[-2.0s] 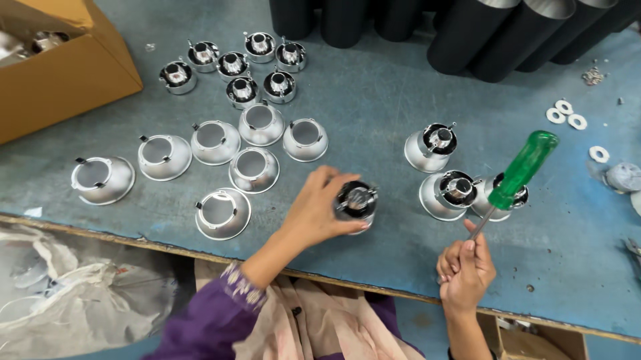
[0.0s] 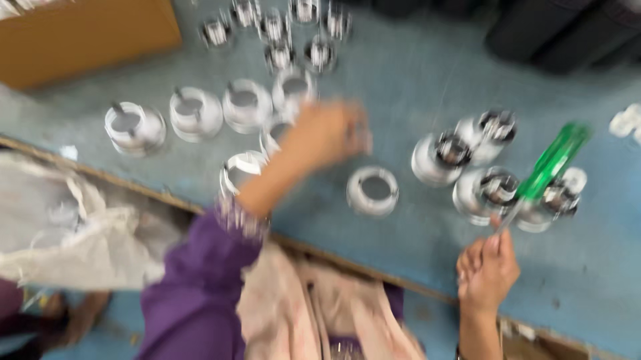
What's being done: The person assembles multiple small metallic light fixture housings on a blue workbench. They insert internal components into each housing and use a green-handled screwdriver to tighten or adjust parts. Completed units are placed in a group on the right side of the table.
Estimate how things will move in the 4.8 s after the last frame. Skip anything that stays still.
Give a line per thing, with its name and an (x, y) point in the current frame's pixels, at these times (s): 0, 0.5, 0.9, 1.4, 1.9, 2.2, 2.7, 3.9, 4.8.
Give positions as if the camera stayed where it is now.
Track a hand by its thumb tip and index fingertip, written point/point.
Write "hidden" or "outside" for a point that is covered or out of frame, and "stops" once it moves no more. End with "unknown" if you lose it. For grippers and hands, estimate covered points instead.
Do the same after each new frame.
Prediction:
green-handled screwdriver: (536, 186) (524, 191) (534, 197) (479, 180) (414, 165) (412, 168) (409, 169) (401, 172) (383, 174)
silver cone housing with black clips: (373, 191) (373, 191) (373, 191) (373, 191) (379, 212) (384, 210) (384, 210) (383, 207) (381, 212)
chrome and black round insert: (319, 54) (333, 99) (344, 138) (358, 189) (384, 206) (390, 204) stops
right hand: (495, 236)/(490, 215) (490, 241)/(486, 218) (497, 244)/(494, 220) (425, 240)/(443, 215) (395, 239)/(405, 205) (393, 239)/(401, 208) (392, 239)/(398, 209) (389, 236)/(399, 210) (375, 233)/(395, 202)

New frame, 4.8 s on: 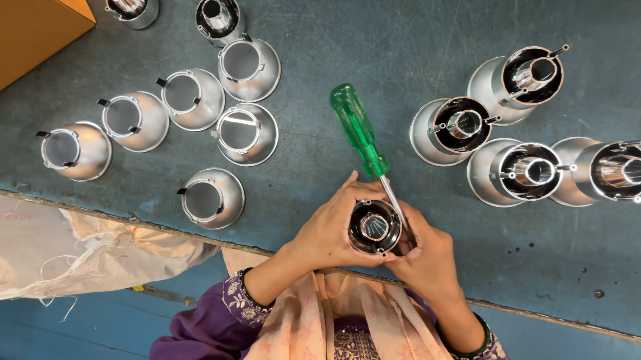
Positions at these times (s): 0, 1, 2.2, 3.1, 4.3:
green-handled screwdriver: (375, 165) (380, 167) (398, 155) (413, 158) (418, 164)
silver cone housing with black clips: (373, 228) (369, 229) (378, 228) (369, 219) (369, 214)
chrome and black round insert: (375, 227) (371, 227) (385, 208) (305, 232) (295, 206)
left hand: (389, 260)/(380, 195) (387, 256)/(379, 200) (398, 241)/(382, 187) (305, 259)/(302, 205) (352, 239)/(351, 236)
right hand: (371, 244)/(393, 199) (376, 250)/(393, 199) (375, 247)/(392, 206) (397, 242)/(405, 205) (401, 249)/(408, 211)

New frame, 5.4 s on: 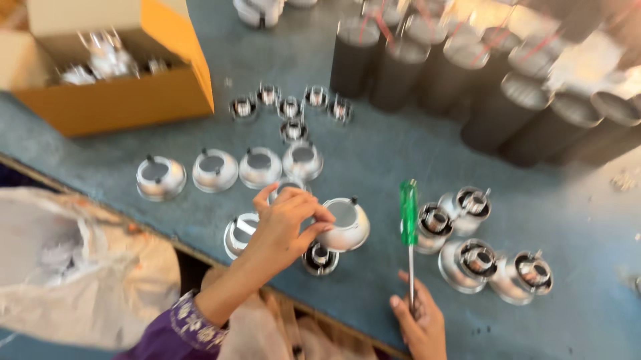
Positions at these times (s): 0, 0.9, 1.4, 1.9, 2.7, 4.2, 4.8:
green-handled screwdriver: (410, 240) (415, 240) (412, 235) (401, 234) (372, 217) (329, 194) (312, 195)
silver cone housing with black clips: (343, 224) (281, 93) (293, 95) (314, 126) (319, 153) (335, 194) (335, 194)
left hand: (330, 226)/(327, 221) (273, 92)/(270, 88) (284, 97)/(282, 92) (303, 127)/(300, 123) (308, 156)/(307, 152) (228, 211)/(226, 199) (228, 210)/(226, 201)
right hand: (395, 301)/(402, 276) (384, 278)/(400, 258) (390, 286)/(401, 265) (388, 283)/(390, 262) (379, 252)/(376, 232) (366, 180)/(355, 168) (363, 186)/(355, 177)

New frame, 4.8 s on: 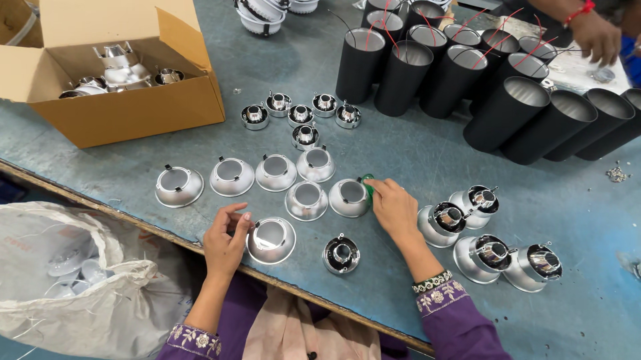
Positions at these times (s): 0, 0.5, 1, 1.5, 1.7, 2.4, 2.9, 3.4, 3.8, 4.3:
silver cone housing with black clips: (350, 197) (350, 197) (350, 197) (350, 197) (350, 197) (350, 157) (375, 142) (370, 146) stops
chrome and black round insert: (342, 255) (342, 255) (342, 255) (342, 255) (342, 255) (342, 255) (342, 255) (342, 255) (497, 165) (344, 229)
right hand: (375, 188)/(367, 180) (362, 178)/(363, 176) (372, 193)/(364, 174) (371, 193)/(361, 175) (368, 189)/(366, 177) (367, 139)/(366, 137) (394, 125)/(395, 122) (339, 281)/(332, 219) (419, 175)/(544, 183) (333, 245)/(350, 206)

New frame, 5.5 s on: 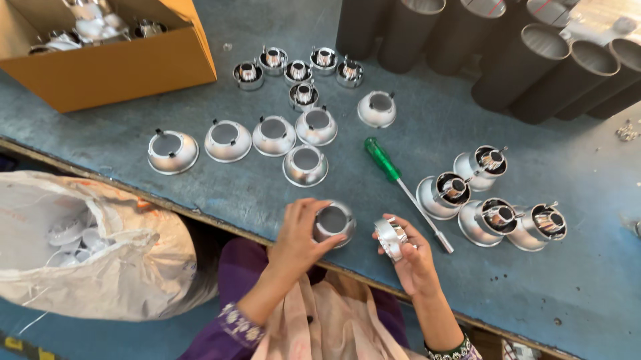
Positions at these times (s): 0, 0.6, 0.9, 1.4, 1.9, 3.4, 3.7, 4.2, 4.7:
chrome and black round insert: (391, 238) (354, 220) (353, 218) (351, 215) (358, 223) (357, 224) (357, 226) (357, 226) (361, 219)
silver cone housing with black clips: (334, 224) (336, 227) (335, 225) (336, 222) (354, 230) (357, 230) (357, 233) (357, 233) (356, 226)
left hand: (342, 238)/(326, 202) (346, 252)/(330, 195) (348, 248)/(329, 194) (348, 251)/(331, 189) (373, 244)/(360, 198) (370, 238)/(362, 199) (368, 242)/(361, 203) (368, 242)/(362, 200) (347, 229)/(329, 175)
right hand: (404, 247)/(385, 217) (347, 243)/(354, 194) (343, 238)/(350, 192) (342, 238)/(349, 191) (357, 253)/(360, 192) (352, 249)/(393, 188) (352, 250)/(384, 194) (354, 253)/(375, 199) (376, 211)/(403, 144)

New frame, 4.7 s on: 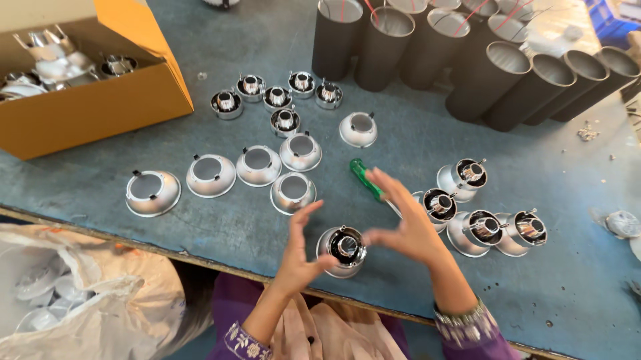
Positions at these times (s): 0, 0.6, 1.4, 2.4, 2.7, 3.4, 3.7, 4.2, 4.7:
silver cone housing with black clips: (359, 129) (347, 118) (283, 189) (275, 187) (289, 101) (264, 49) (260, 58) stops
left hand: (337, 261)/(314, 206) (278, 190)/(294, 177) (253, 180)/(277, 168) (240, 193)/(256, 181) (246, 206)/(257, 202) (270, 203)/(273, 201) (265, 205)/(268, 202) (242, 201)/(254, 194) (279, 231)/(267, 210)
right hand: (364, 237)/(384, 169) (338, 135)/(358, 98) (310, 228)/(266, 202) (308, 194)/(305, 185) (307, 105)/(307, 104) (277, 60)/(275, 53) (284, 69)/(283, 51) (359, 144)/(357, 121) (409, 274)/(402, 264)

